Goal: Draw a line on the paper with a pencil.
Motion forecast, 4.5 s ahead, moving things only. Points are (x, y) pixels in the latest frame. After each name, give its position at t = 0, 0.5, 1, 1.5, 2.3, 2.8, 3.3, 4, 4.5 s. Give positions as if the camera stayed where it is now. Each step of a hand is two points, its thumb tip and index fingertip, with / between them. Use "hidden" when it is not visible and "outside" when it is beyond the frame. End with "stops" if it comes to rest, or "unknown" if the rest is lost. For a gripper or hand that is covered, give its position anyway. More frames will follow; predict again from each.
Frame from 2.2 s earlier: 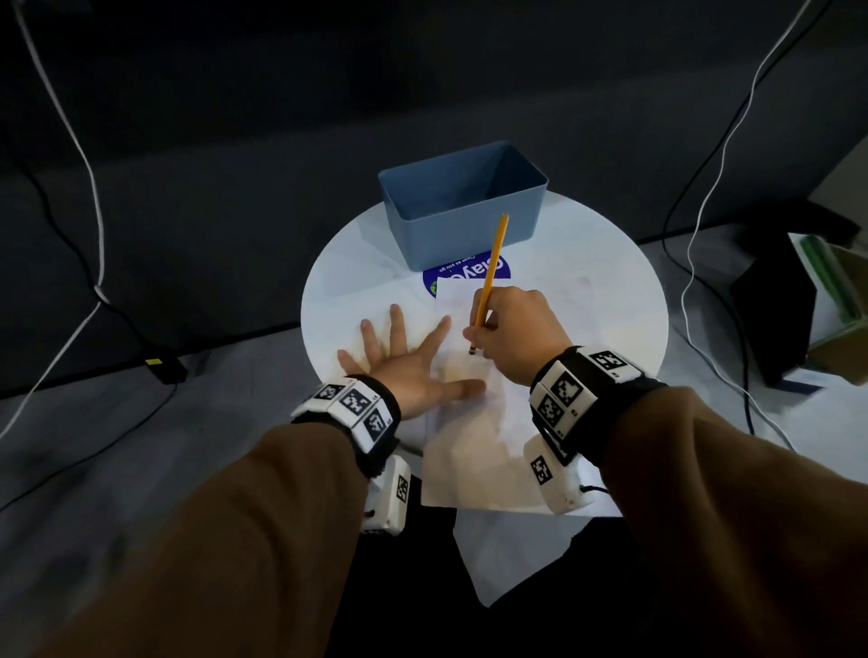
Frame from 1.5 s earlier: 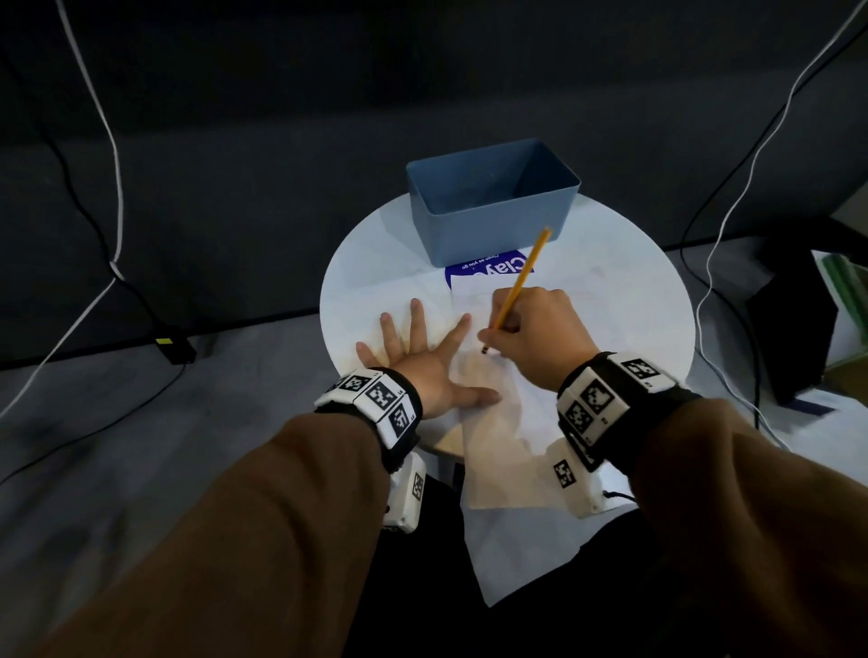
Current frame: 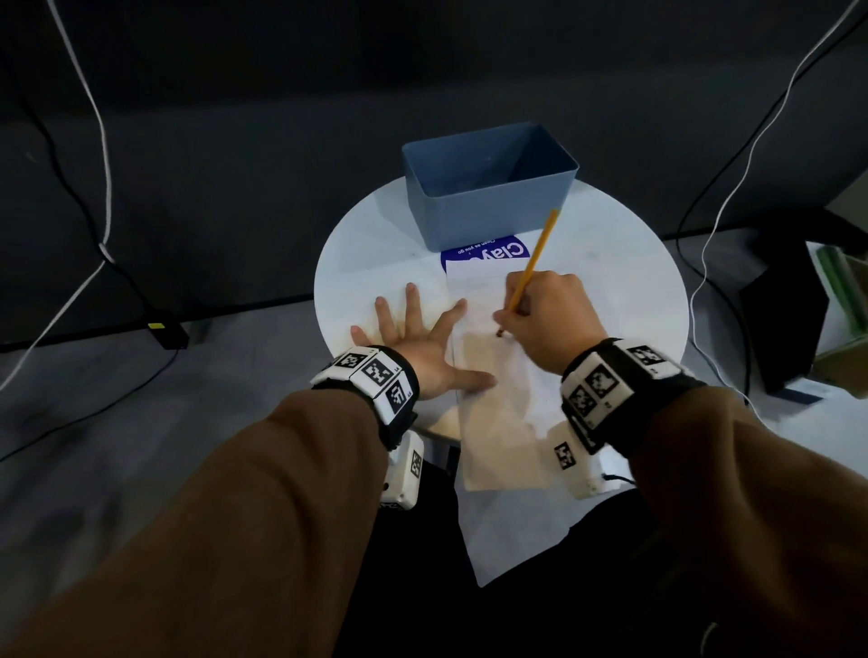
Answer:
yellow pencil: (528, 273) (568, 264) (557, 264) (558, 260) (535, 268) (510, 274) (504, 275) (536, 264) (516, 267)
right hand: (498, 313)/(511, 319) (535, 302)/(548, 311) (530, 300)/(539, 309) (529, 301)/(541, 307) (501, 309)/(518, 316) (479, 313)/(492, 321) (473, 313)/(488, 322) (504, 301)/(517, 308) (479, 304)/(494, 312)

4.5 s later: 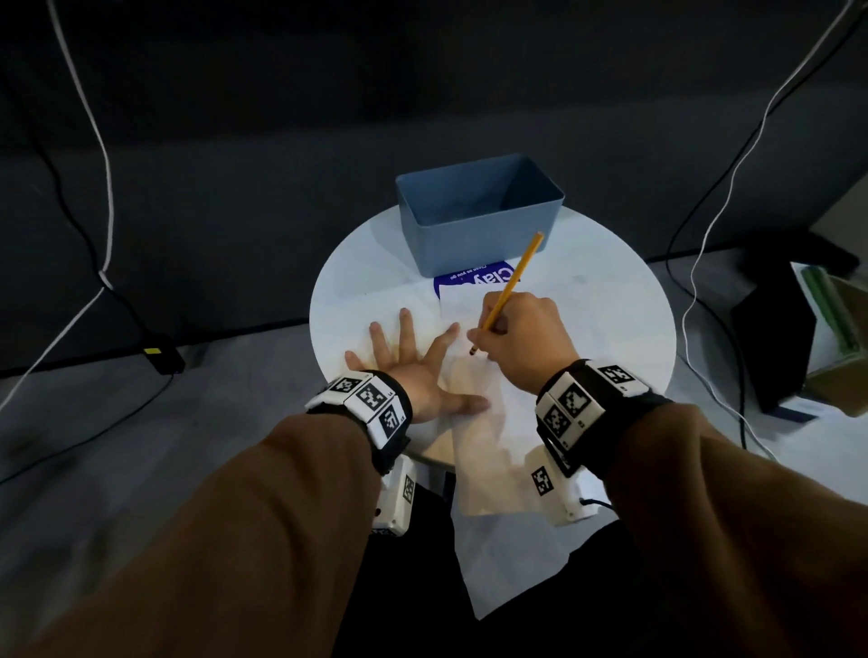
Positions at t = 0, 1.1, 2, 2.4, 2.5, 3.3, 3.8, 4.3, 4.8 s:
yellow pencil: (506, 293) (500, 299) (473, 303) (517, 311) (529, 304) (540, 287) (586, 287) (584, 286) (563, 289)
right hand: (471, 329)/(485, 337) (468, 333)/(481, 341) (449, 333)/(458, 347) (485, 352)/(502, 360) (500, 340)/(515, 350) (511, 329)/(525, 337) (549, 323)/(562, 333) (544, 320)/(559, 330) (529, 326)/(544, 336)

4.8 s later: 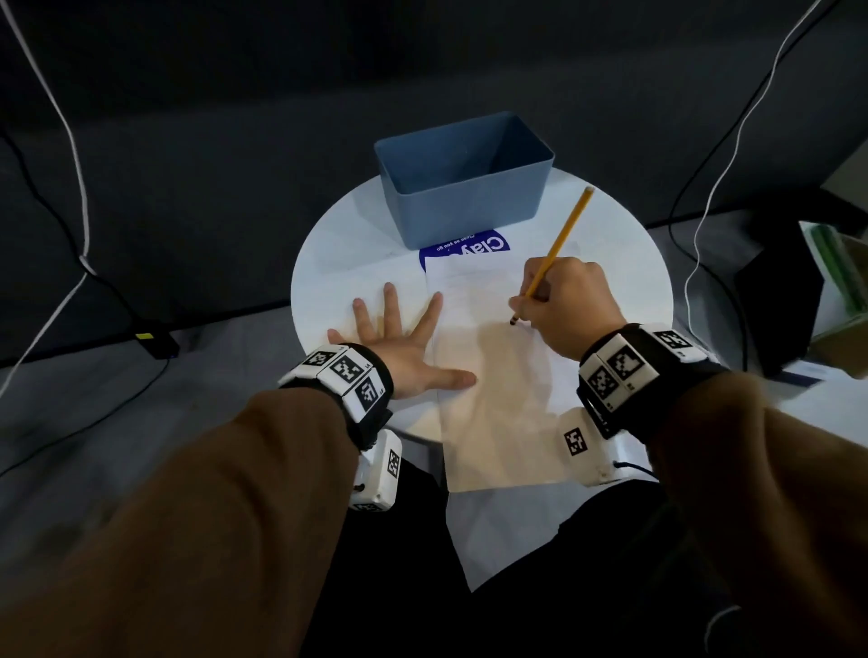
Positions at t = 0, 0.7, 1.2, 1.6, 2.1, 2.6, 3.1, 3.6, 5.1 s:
yellow pencil: (551, 256) (588, 248) (577, 252) (585, 249) (613, 249) (592, 251) (603, 250) (610, 246) (638, 252)
right hand: (516, 297)/(532, 306) (545, 287)/(558, 299) (538, 292)/(552, 302) (540, 290)/(555, 301) (563, 290)/(577, 300) (556, 292)/(569, 301) (563, 294)/(576, 302) (572, 288)/(586, 296) (591, 291)/(607, 301)

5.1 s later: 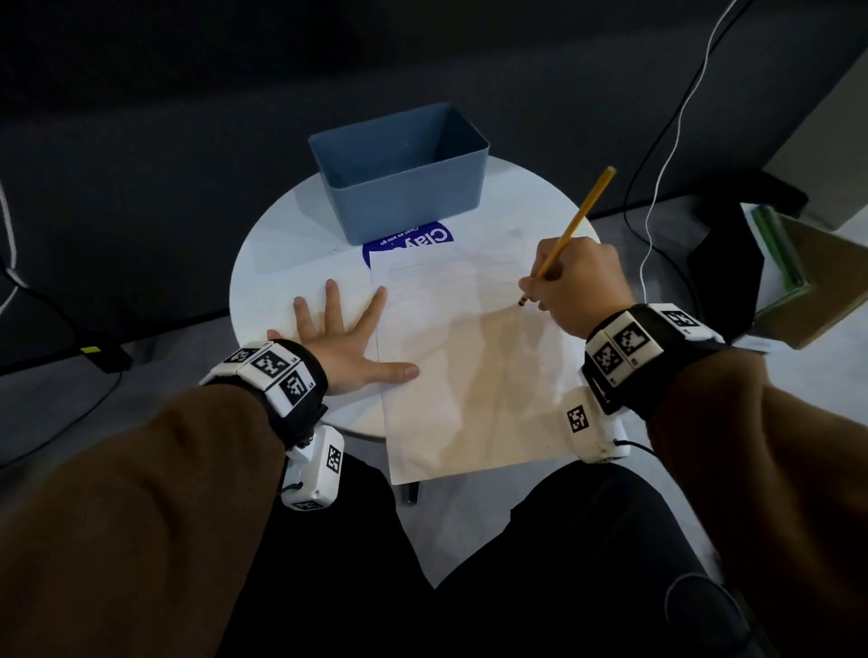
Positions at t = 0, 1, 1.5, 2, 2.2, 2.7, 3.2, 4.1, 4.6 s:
yellow pencil: (567, 236) (578, 228) (502, 250) (493, 250) (506, 245) (468, 252) (562, 240) (548, 261) (507, 276)
left hand: (423, 374)/(384, 293) (421, 374)/(382, 293) (422, 375)/(381, 293) (421, 374)/(380, 293) (421, 375)/(380, 293) (420, 374)/(378, 292) (418, 377)/(378, 293) (409, 278)/(404, 256) (519, 275)/(512, 274)
right hand: (527, 277)/(541, 286) (538, 271)/(549, 281) (468, 292)/(481, 302) (471, 293)/(480, 301) (475, 288)/(484, 297) (440, 296)/(450, 304) (501, 267)/(508, 284) (502, 283)/(510, 311) (479, 312)/(510, 330)

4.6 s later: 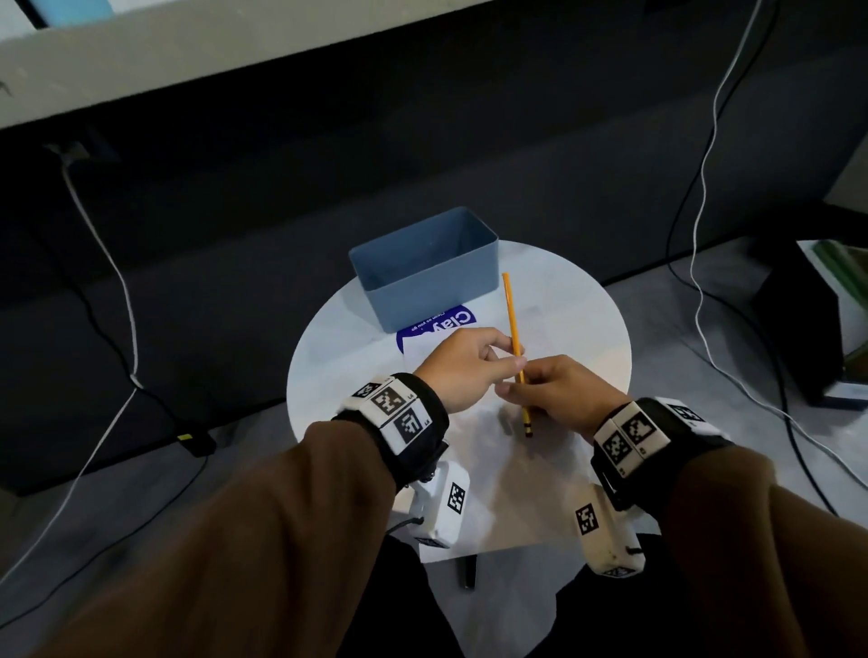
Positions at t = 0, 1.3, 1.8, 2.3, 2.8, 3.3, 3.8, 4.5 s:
yellow pencil: (517, 354) (394, 316) (400, 345) (425, 350) (437, 340) (419, 340) (430, 338) (458, 332)
left hand: (526, 353)/(522, 351) (418, 329)/(415, 335) (417, 368)/(413, 366) (430, 392)/(422, 402) (428, 414)/(405, 364) (430, 421)/(409, 367) (432, 430)/(404, 364) (434, 432)/(405, 365)
right hand: (496, 389)/(525, 404) (499, 426)/(532, 350) (476, 395)/(489, 349) (403, 357)/(408, 367) (414, 368)/(422, 378) (408, 388)/(415, 387) (420, 384)/(428, 385) (444, 376)/(448, 381)

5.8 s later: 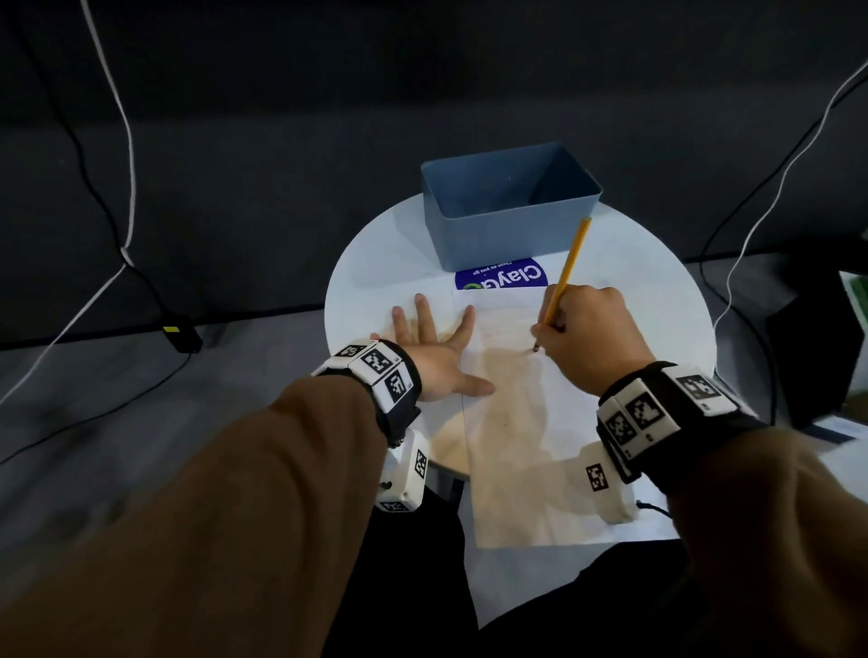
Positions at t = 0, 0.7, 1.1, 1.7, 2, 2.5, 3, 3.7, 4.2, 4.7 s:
yellow pencil: (562, 285) (499, 307) (501, 305) (584, 280) (581, 288) (603, 285) (615, 285) (594, 285) (627, 285) (641, 294)
right hand: (538, 321)/(547, 331) (473, 353)/(484, 356) (476, 348)/(486, 353) (547, 319)/(557, 332) (549, 327)/(556, 336) (572, 322)/(577, 332) (582, 319)/(590, 326) (563, 322)/(572, 332) (589, 323)/(598, 332) (600, 331)/(608, 341)

